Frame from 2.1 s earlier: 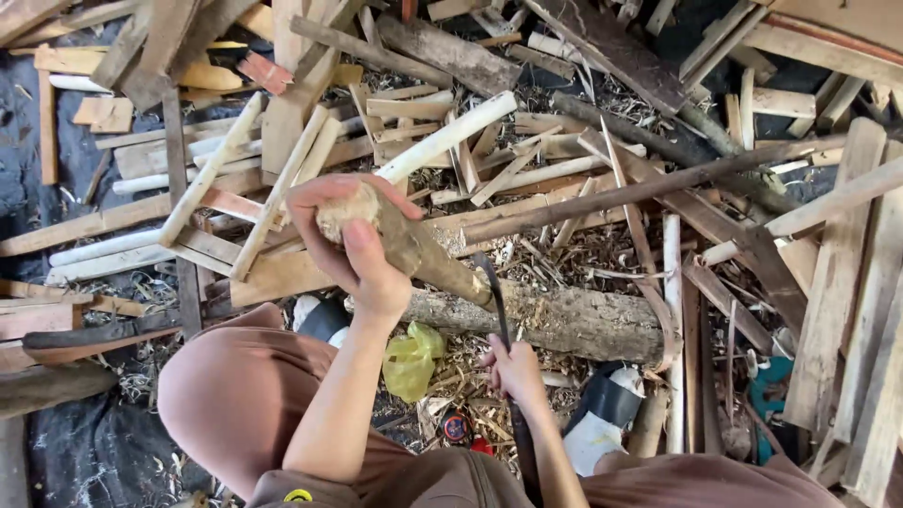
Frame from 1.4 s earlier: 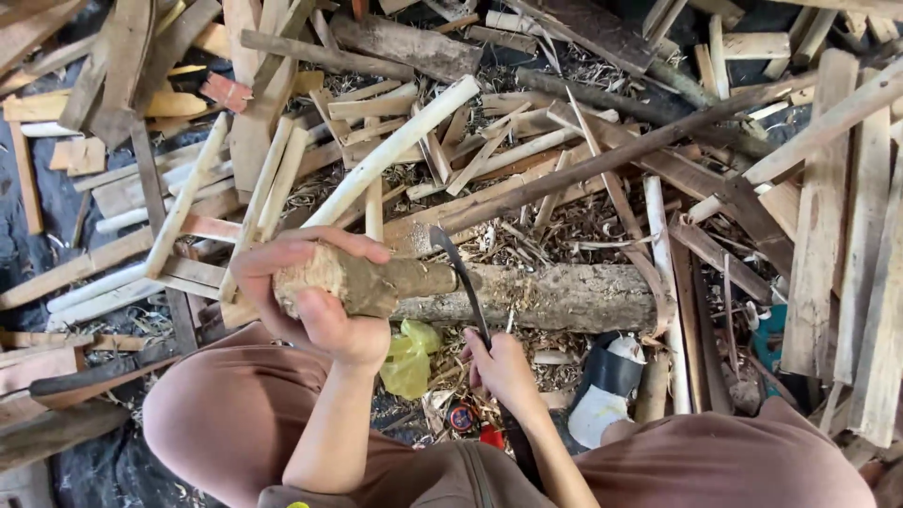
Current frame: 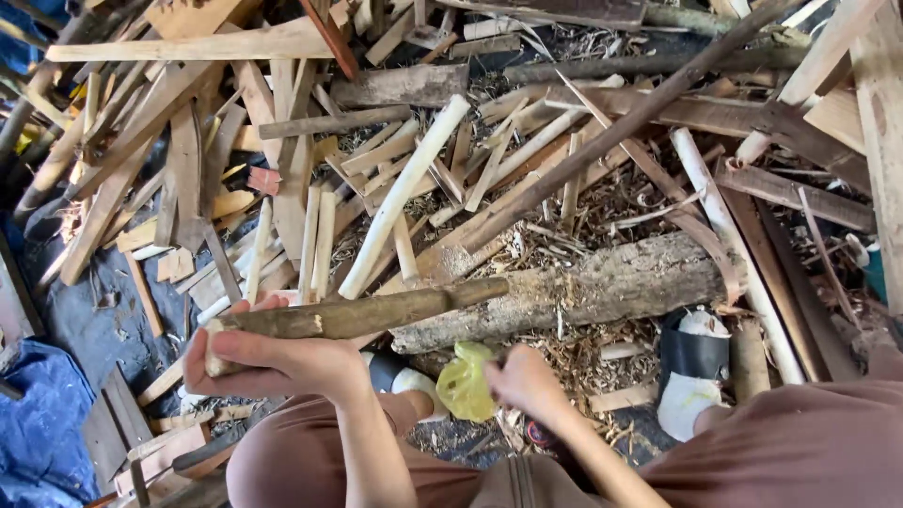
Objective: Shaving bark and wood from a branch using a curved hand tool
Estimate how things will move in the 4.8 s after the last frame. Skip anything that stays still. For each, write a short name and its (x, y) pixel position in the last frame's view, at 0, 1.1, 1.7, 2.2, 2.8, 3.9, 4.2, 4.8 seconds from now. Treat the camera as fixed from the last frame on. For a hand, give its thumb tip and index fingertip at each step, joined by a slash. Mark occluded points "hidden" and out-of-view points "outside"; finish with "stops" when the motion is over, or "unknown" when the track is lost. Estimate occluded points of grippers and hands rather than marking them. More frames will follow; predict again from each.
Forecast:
thick bark-covered branch: (370, 315) (389, 328) (367, 317) (362, 321) (379, 316) (389, 316) (372, 319) (338, 331)
dark curved billhook: hidden hidden hidden hidden hidden (486, 338) (475, 349) (514, 324)
left hand: (201, 342)/(187, 335) (206, 419)/(216, 354) (152, 393)/(157, 336) (157, 388)/(162, 335) (172, 378)/(177, 327) (250, 348)/(249, 303) (296, 310)/(306, 281) (290, 323)/(334, 292)
right hand: (483, 367)/(493, 387) (483, 376)/(485, 386) (495, 354)/(507, 377) (519, 352)/(522, 373) (466, 379)/(469, 393) (493, 364)/(507, 353) (493, 397)/(494, 362) (518, 371)/(521, 357)

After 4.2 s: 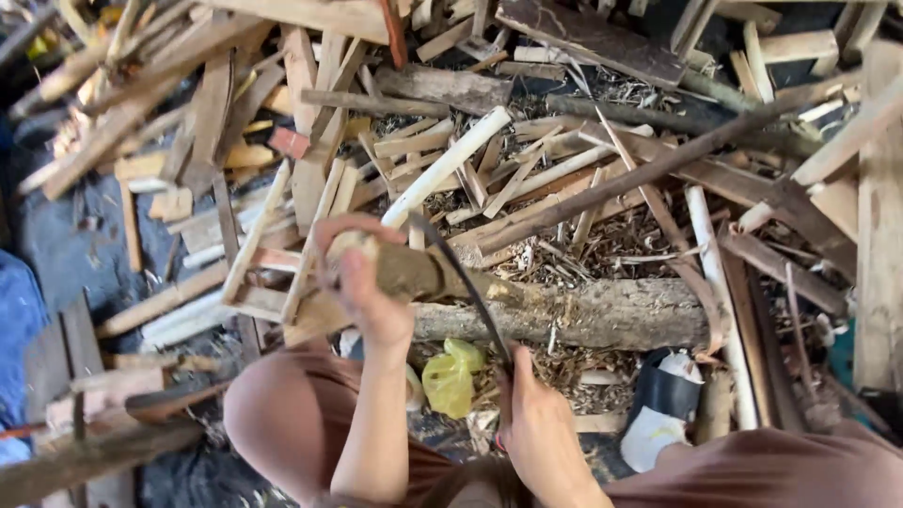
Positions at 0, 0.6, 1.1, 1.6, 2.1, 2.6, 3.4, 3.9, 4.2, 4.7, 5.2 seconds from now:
thick bark-covered branch: (430, 277) (401, 279) (417, 282) (438, 297) (461, 295) (471, 306) (449, 295) (439, 283) stops
dark curved billhook: (494, 336) (531, 321) (526, 323) (534, 326) (516, 329) (508, 334) (489, 336) (493, 327) (476, 334) (489, 330) (489, 328)
left hand: (365, 250)/(373, 228) (364, 259)/(398, 244) (372, 269)/(411, 255) (399, 297)/(431, 277) (401, 302)/(422, 277) (411, 329)/(431, 299) (323, 313)/(346, 283) (301, 293)/(331, 260) (309, 295)/(337, 266) (295, 284)/(321, 254) (299, 299)/(328, 264)
right hand: (503, 384)/(509, 351) (526, 366)/(530, 353) (519, 351)/(519, 349) (540, 386)/(555, 365) (524, 355)/(539, 338) (513, 352)/(525, 346) (505, 372)/(511, 351) (504, 358)/(515, 346) (499, 378)/(507, 347) (502, 359)/(510, 349) (512, 366)/(515, 365)

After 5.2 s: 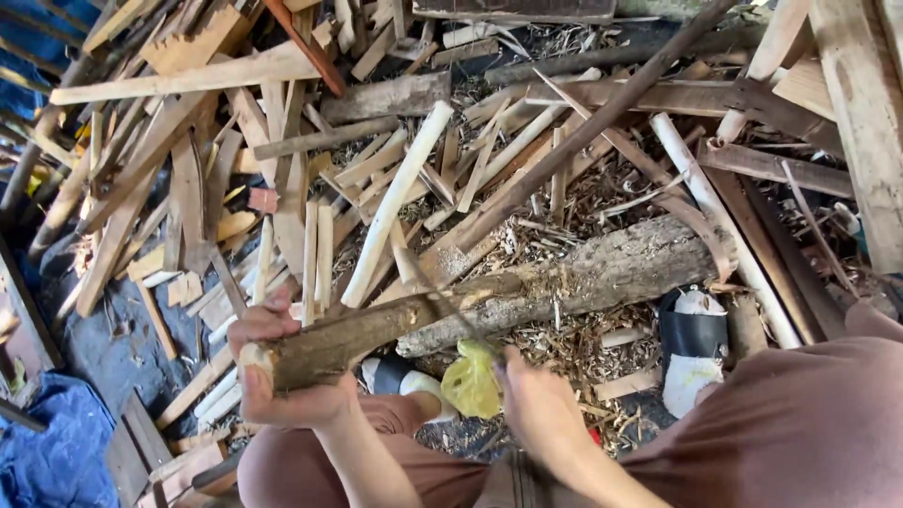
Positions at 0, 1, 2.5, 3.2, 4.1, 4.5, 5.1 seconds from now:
thick bark-covered branch: (389, 322) (371, 331) (334, 338) (371, 331) (374, 338) (364, 336) (349, 341)
dark curved billhook: (478, 339) (549, 318) (509, 350) (504, 335) (474, 352) (476, 353) (517, 332)
left hand: (250, 378)/(276, 334) (288, 338)/(340, 312) (289, 347)/(317, 310) (277, 368)/(288, 331) (268, 404)/(291, 353) (275, 397)/(294, 349) (308, 375)/(319, 332)
right hand: (510, 370)/(515, 368) (565, 354)/(569, 340) (518, 390)/(515, 390) (509, 358)/(518, 359) (487, 386)/(492, 360) (484, 384)/(507, 412) (513, 349)/(519, 383)

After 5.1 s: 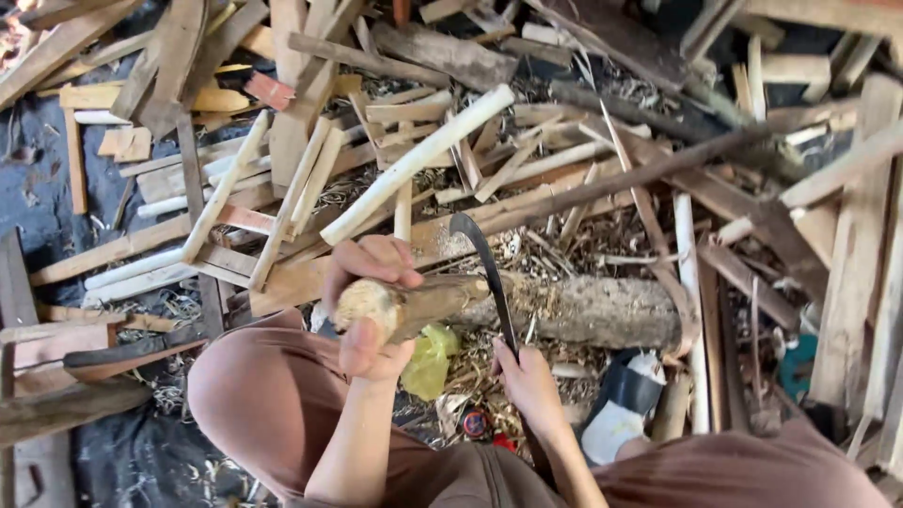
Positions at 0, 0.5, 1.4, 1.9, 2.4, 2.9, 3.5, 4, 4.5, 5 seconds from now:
thick bark-covered branch: (427, 299) (423, 326) (407, 318) (402, 303) (400, 305) (411, 308) (431, 323) (440, 320) (438, 330) (422, 313)
dark curved billhook: (508, 330) (511, 358) (508, 354) (493, 367) (476, 369) (487, 356) (492, 378) (503, 373) (511, 363) (514, 346)
left hand: (376, 324)/(387, 277) (399, 325)/(412, 290) (375, 325)/(383, 282) (358, 317)/(360, 277) (343, 322)/(346, 285) (361, 323)/(350, 288) (408, 334)/(403, 295) (411, 341)/(408, 300) (396, 361)/(408, 321) (344, 349)/(361, 291)
right hand: (499, 345)/(494, 379) (495, 379)/(497, 403) (493, 376)/(498, 396) (473, 392)/(489, 406) (457, 411)/(469, 428) (469, 386)/(481, 412) (470, 415)/(485, 424) (477, 407)/(492, 421) (491, 387)/(496, 413) (500, 368)/(508, 378)

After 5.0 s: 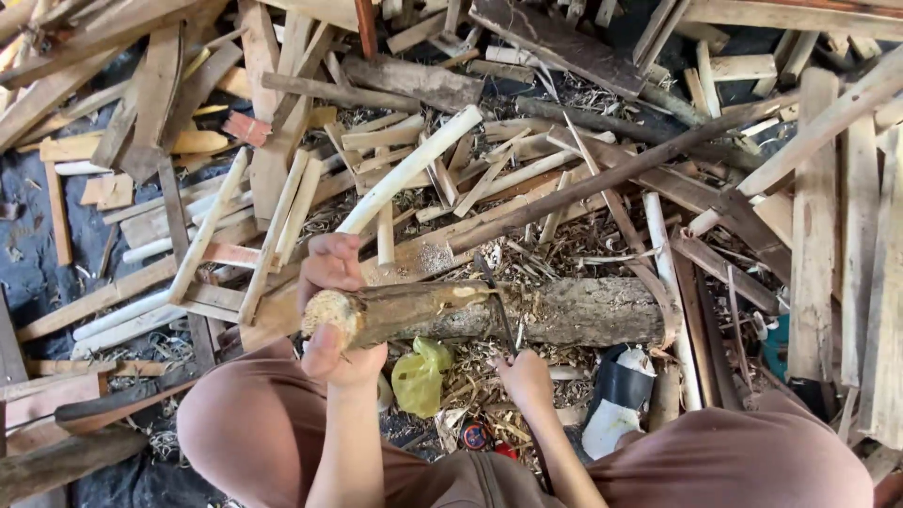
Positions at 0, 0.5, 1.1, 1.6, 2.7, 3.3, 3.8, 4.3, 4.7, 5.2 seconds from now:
thick bark-covered branch: (415, 303) (399, 305) (403, 292) (429, 298) (373, 302) (373, 306) (398, 308) (406, 309) (418, 314) (428, 316)
dark curved billhook: (509, 341) (464, 360) (485, 338) (522, 322) (515, 342) stops
left hand: (340, 340)/(355, 284) (312, 305)/(341, 281) (285, 311)/(310, 276) (315, 317)/(350, 286) (264, 269)/(327, 263) (271, 289)/(339, 268) (299, 303)/(367, 277) (319, 306)/(377, 273) (333, 318)/(402, 279) (350, 316)/(409, 289)
right hand: (496, 364)/(505, 375) (480, 373)/(472, 377) (472, 351)/(469, 392) (503, 342)/(499, 374) (486, 310)/(484, 320) (499, 353)/(496, 377) (474, 319)/(480, 323) (504, 337)/(507, 338) (485, 314)/(482, 303) (485, 310)/(488, 312)

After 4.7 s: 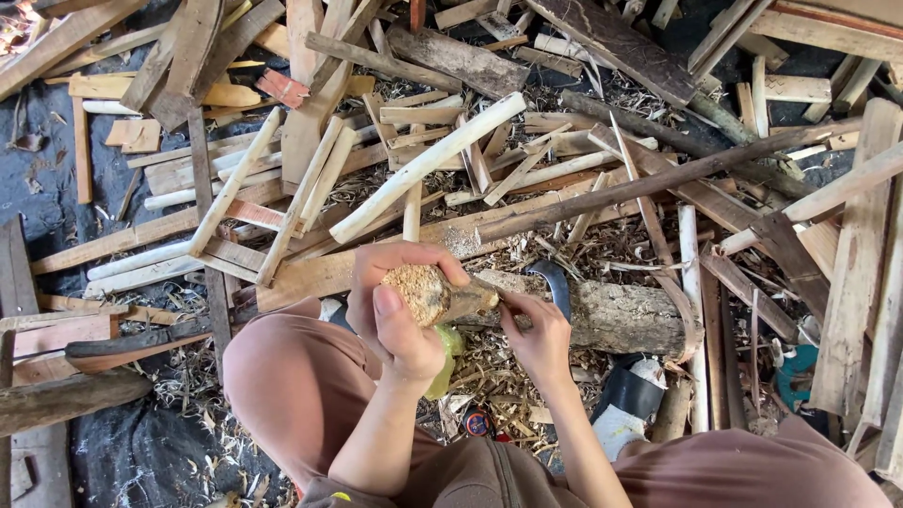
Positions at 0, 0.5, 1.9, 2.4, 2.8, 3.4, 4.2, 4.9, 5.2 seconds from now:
thick bark-covered branch: (459, 298) (469, 301) (470, 300) (441, 283) (449, 296) (452, 313) (444, 292) (462, 293) (455, 302)
dark curved billhook: (562, 305) (562, 305) (562, 305) (584, 362) (531, 401) (538, 351) (553, 327) (561, 326) (584, 330)
left hand: (373, 294)/(443, 260) (390, 293)/(451, 271) (384, 294)/(438, 259) (315, 272)/(366, 231) (427, 286)/(410, 267) (420, 344)/(427, 300) (356, 320)/(381, 277) (369, 310)/(381, 275) (373, 320)/(407, 298)
right hand: (503, 307)/(501, 296) (502, 303)/(505, 306) (547, 296)/(542, 294) (571, 313)/(558, 319) (515, 371)/(498, 351) (498, 367)/(497, 392) (487, 349)/(482, 389) (482, 357)/(475, 366) (511, 353)/(510, 372)

